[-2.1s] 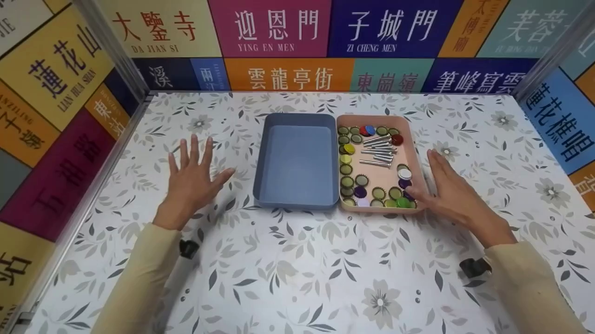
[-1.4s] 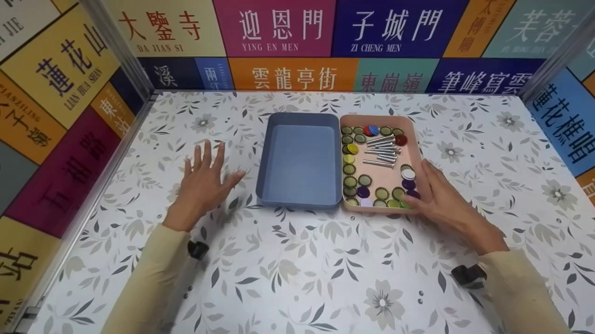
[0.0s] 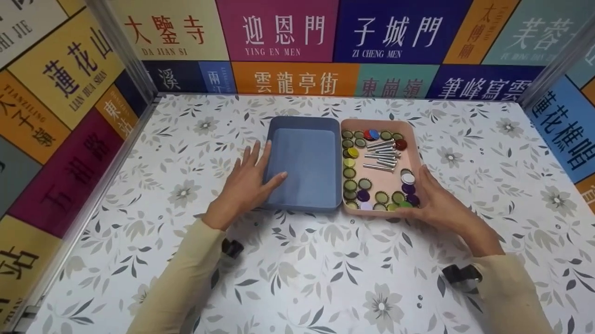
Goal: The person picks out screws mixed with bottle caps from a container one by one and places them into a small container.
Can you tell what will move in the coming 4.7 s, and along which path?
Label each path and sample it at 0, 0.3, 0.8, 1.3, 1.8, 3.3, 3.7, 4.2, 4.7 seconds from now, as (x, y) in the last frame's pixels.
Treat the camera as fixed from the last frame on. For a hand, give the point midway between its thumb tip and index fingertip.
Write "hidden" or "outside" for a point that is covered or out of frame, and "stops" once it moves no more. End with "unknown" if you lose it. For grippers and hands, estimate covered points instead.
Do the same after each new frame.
left hand: (284, 154) (293, 154) (310, 156) (332, 161) (345, 161) (383, 163) (383, 160) (379, 156) (381, 149)

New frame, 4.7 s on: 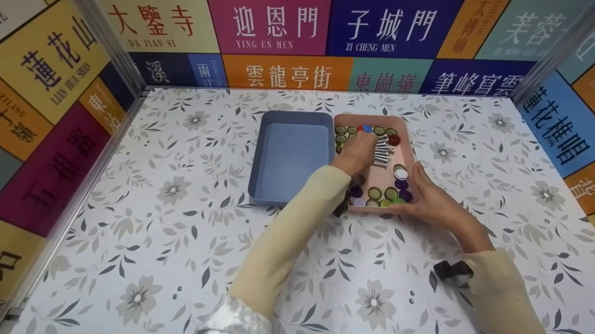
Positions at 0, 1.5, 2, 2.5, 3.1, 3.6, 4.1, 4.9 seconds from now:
left hand: (374, 145) (377, 147) (377, 149) (375, 152) (376, 153) (369, 148) (358, 139) (340, 137)

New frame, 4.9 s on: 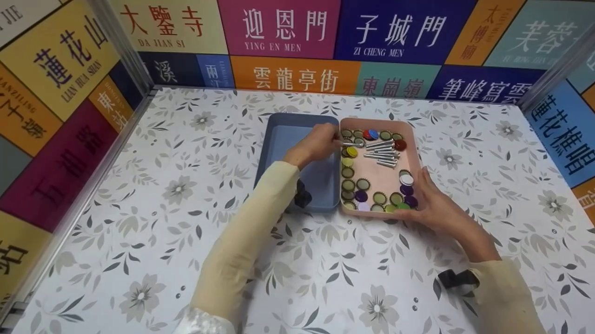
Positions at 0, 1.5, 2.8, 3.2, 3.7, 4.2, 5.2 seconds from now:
long silver screw: (347, 144) (306, 132) (300, 136) stops
left hand: (346, 141) (305, 128) (300, 132) (300, 133) (302, 135) (311, 129) (354, 129)

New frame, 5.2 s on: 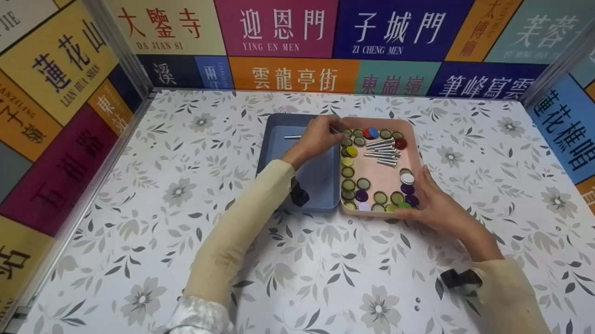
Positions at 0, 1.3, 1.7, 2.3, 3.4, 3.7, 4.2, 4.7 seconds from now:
left hand: (353, 128) (389, 133) (385, 138) (384, 145) (383, 156) stops

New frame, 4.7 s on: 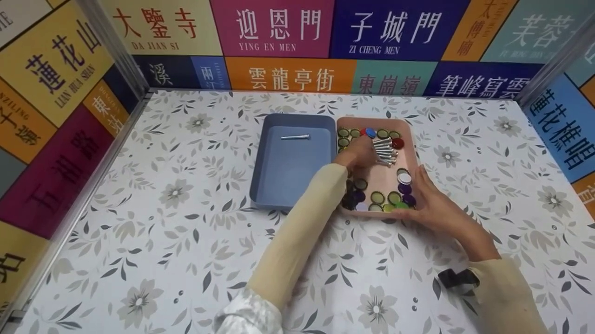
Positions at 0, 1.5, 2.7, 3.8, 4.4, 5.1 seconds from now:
silver screw: hidden (379, 145) (330, 135) (301, 137) stops
left hand: (378, 154) (378, 137) (329, 129) (301, 132) (304, 133) (297, 137)

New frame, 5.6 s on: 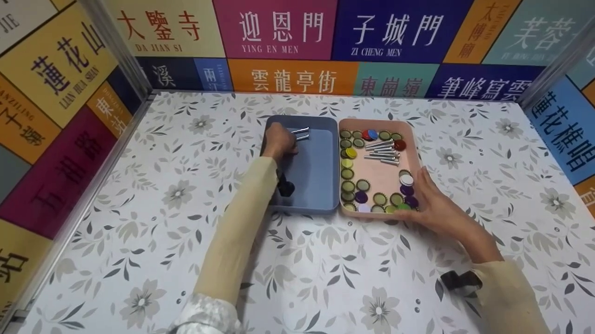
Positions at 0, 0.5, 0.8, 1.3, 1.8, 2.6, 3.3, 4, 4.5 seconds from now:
left hand: (298, 139) (298, 138) (306, 139) (319, 142) (340, 136) (379, 137) (401, 146) (392, 152) (385, 150)

